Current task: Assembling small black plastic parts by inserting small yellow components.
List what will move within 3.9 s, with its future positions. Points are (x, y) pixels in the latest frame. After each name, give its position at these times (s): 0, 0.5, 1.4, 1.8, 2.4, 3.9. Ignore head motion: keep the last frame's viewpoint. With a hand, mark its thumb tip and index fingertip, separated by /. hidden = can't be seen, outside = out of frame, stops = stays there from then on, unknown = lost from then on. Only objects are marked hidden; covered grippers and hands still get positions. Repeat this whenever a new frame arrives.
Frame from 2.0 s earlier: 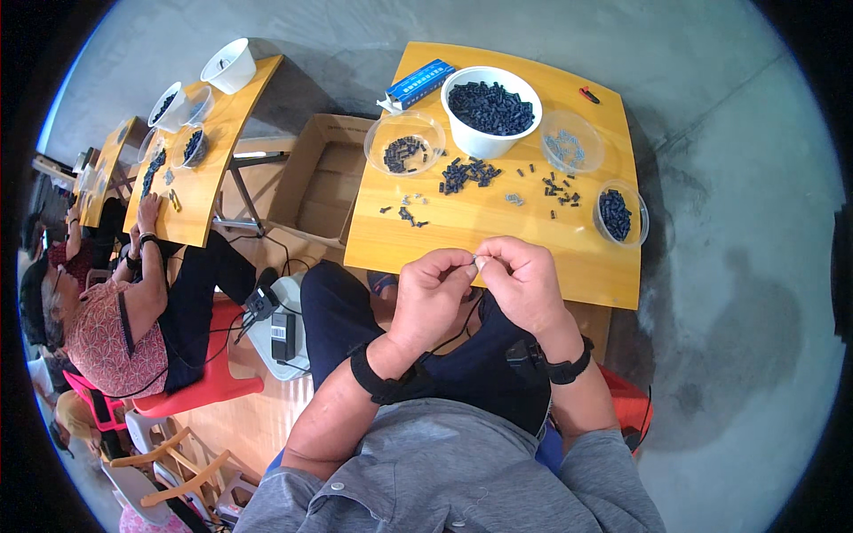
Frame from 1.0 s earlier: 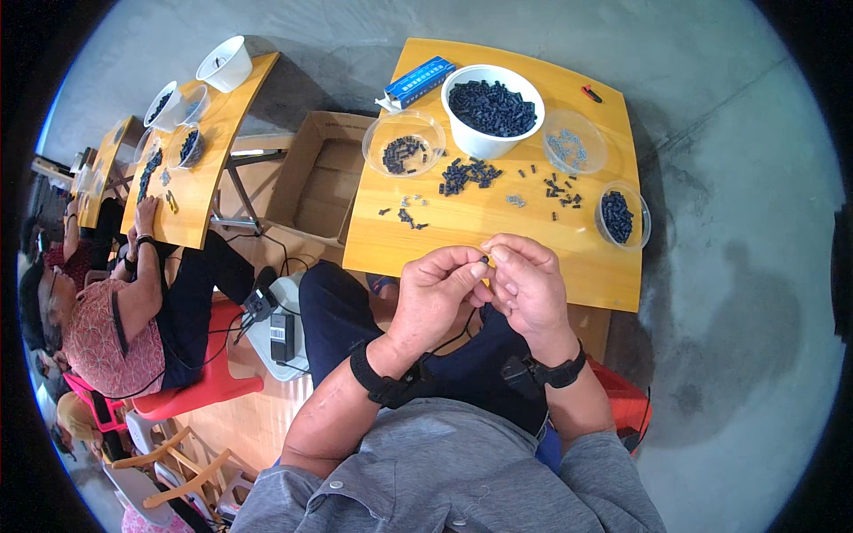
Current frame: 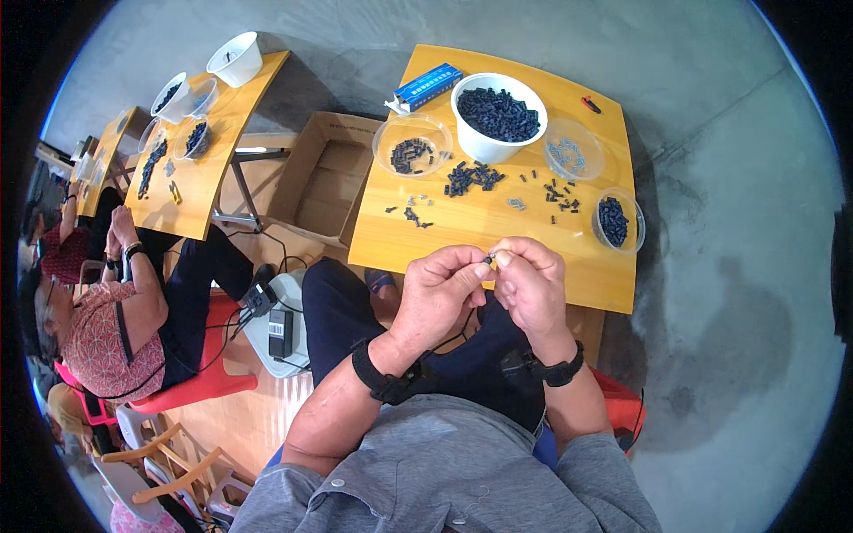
left hand: (485, 267)/(490, 264) (484, 269)/(489, 268) (488, 275)/(492, 272) (494, 264)/(499, 263) (500, 276)/(504, 275) (478, 275)/(484, 270)
right hand: (504, 253)/(494, 254) (504, 258)/(504, 263) (504, 267)/(507, 274) (509, 261)/(510, 258) (512, 275)/(512, 275) (528, 244)/(524, 240)

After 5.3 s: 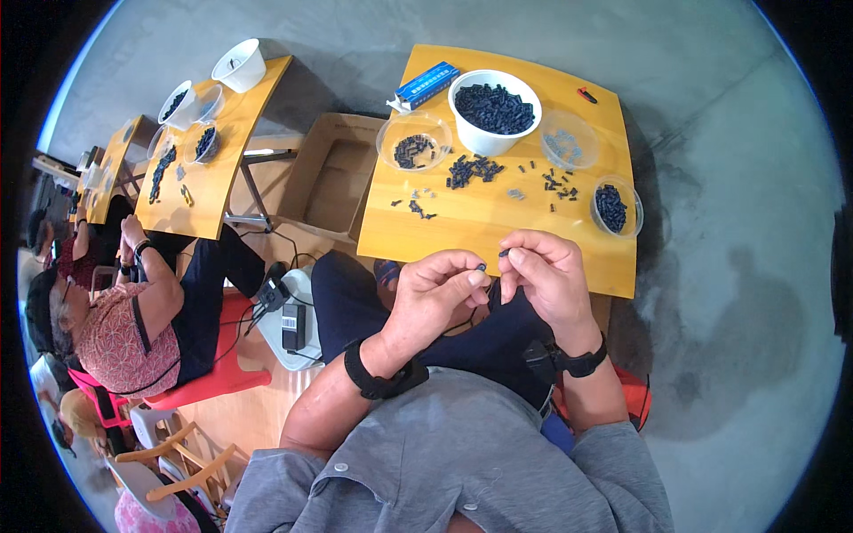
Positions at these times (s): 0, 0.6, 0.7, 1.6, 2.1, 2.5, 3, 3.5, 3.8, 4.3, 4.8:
small black plastic pin: (504, 253) (490, 264) (490, 264) (489, 268) hidden hidden hidden hidden hidden hidden hidden
left hand: (476, 273)/(482, 267) (476, 277)/(484, 269) (476, 277)/(484, 269) (478, 280)/(486, 274) (479, 282)/(488, 276) (480, 280)/(490, 275) (485, 288)/(494, 285) (485, 281)/(491, 281) (485, 274)/(491, 276) (487, 265)/(492, 262) (486, 271)/(491, 265)
right hand: (515, 255)/(503, 248) (501, 265)/(494, 259) (500, 265)/(493, 260) (500, 268)/(493, 260) (502, 271)/(494, 264) (499, 273)/(488, 265) (500, 276)/(491, 273) (497, 274)/(487, 271) (500, 267)/(490, 264) (512, 231)/(496, 262) (504, 239)/(495, 253)

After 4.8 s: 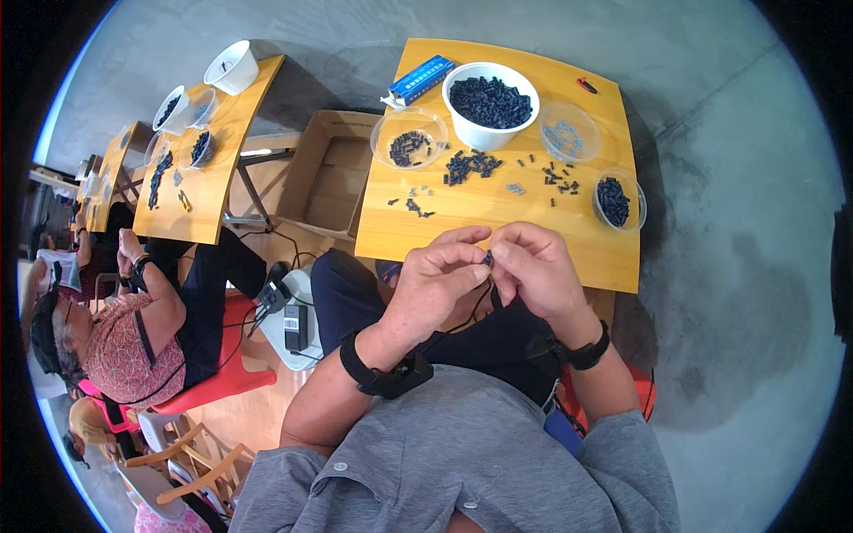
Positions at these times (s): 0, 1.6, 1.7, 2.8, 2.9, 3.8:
left hand: (484, 272)/(489, 266) (494, 284)/(510, 273) (492, 284)/(509, 271) (461, 249)/(460, 243) (461, 251)/(460, 247) (448, 220)/(451, 216)
right hand: (502, 239)/(493, 253) (494, 254)/(494, 297) (490, 255)/(490, 295) (534, 184)/(535, 178) (507, 184)/(506, 177) (485, 206)/(479, 202)

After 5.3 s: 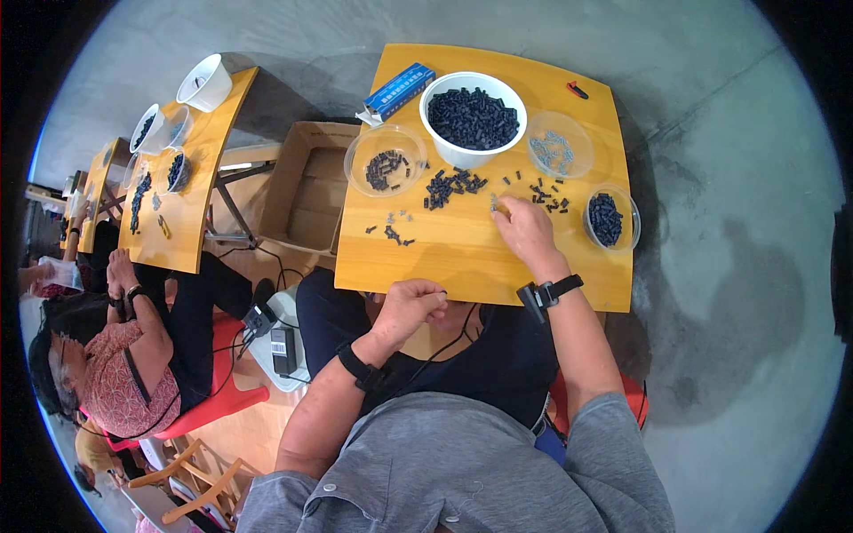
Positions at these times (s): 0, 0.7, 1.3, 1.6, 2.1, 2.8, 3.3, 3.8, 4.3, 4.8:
small black plastic housing: (444, 292) (439, 287) (444, 287) (443, 270) (455, 276) (466, 310) (468, 316) (468, 303) (473, 308) (477, 304)
tiny metal piece: hidden hidden hidden hidden (481, 258) (470, 316) hidden hidden hidden hidden
left hand: (442, 295)/(445, 298) (436, 291)/(439, 291) (441, 290)/(445, 291) (438, 275)/(444, 274) (449, 284)/(455, 274) (463, 315)/(469, 311) (468, 321)/(474, 318) (462, 309)/(471, 302) (468, 315)/(479, 309) (471, 311)/(481, 305)
right hand: (501, 215)/(504, 203) (509, 186)/(509, 178) (508, 184)/(511, 184) (518, 186)/(519, 187) (491, 256)/(490, 258) (481, 315)/(477, 314) (479, 323)/(478, 322) (481, 310)/(478, 306) (488, 311)/(485, 311) (489, 311)/(487, 309)

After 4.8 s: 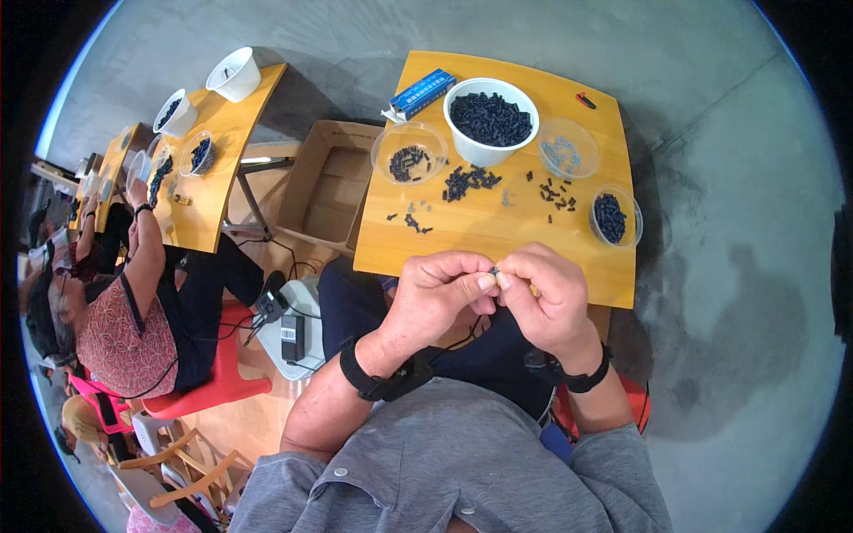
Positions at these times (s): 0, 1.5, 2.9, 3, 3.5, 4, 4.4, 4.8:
small black plastic housing: (494, 270) (476, 284) (482, 284) (482, 283) (482, 278) (483, 281) (484, 283) (492, 277)
small black plastic pin: hidden (551, 218) (490, 279) (490, 279) (486, 275) hidden hidden hidden
left hand: (489, 278)/(498, 274) (470, 289)/(475, 286) (477, 290)/(483, 286) (476, 288)/(484, 284) (477, 283)/(484, 281) (476, 279)/(484, 276) (484, 289)/(489, 291) (490, 286)/(495, 285)
right hand: (505, 276)/(504, 272) (550, 222)/(556, 225) (503, 279)/(494, 275) (503, 279)/(494, 275) (499, 276)/(491, 270) (492, 273)/(486, 267) (499, 280)/(490, 274) (504, 283)/(494, 271)

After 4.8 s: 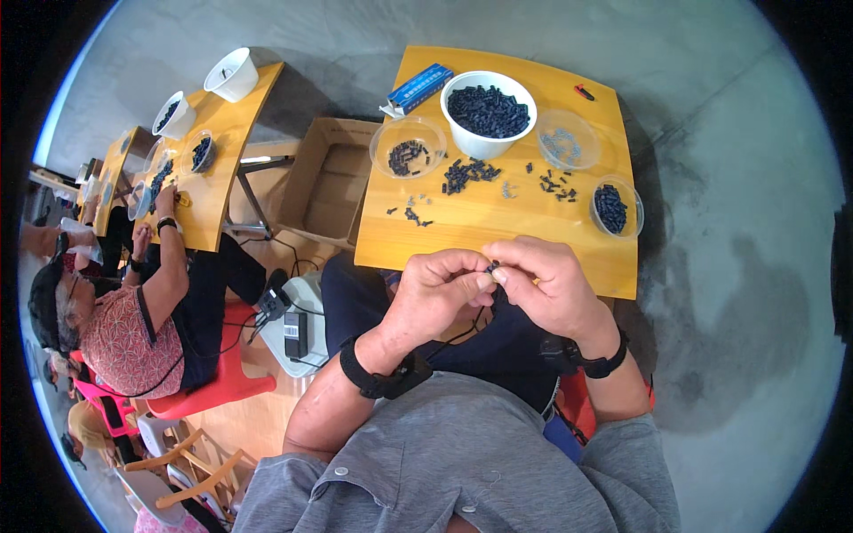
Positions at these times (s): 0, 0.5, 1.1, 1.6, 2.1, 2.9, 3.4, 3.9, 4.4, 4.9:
small black plastic housing: (492, 268) (496, 267) (500, 266) (507, 284) hidden hidden hidden hidden hidden hidden
small black plastic housing: hidden hidden hidden hidden hidden hidden hidden (460, 194) (469, 219) (461, 243)
left hand: (490, 277)/(495, 276) (495, 281)/(501, 282) (495, 276)/(502, 270) (502, 295)/(514, 289) (492, 294)/(508, 286) (462, 263)/(458, 251) (457, 261)/(455, 250) (458, 262)/(456, 254) (453, 235)/(454, 225) (461, 249)/(465, 244)
right hand: (504, 273)/(493, 261) (507, 272)/(499, 270) (520, 247)/(505, 276) (514, 251)/(508, 314) (487, 265)/(497, 308) (611, 202)/(620, 207) (467, 197)/(464, 186) (466, 198)/(467, 190) (473, 225)/(470, 213) (465, 254)/(464, 252)

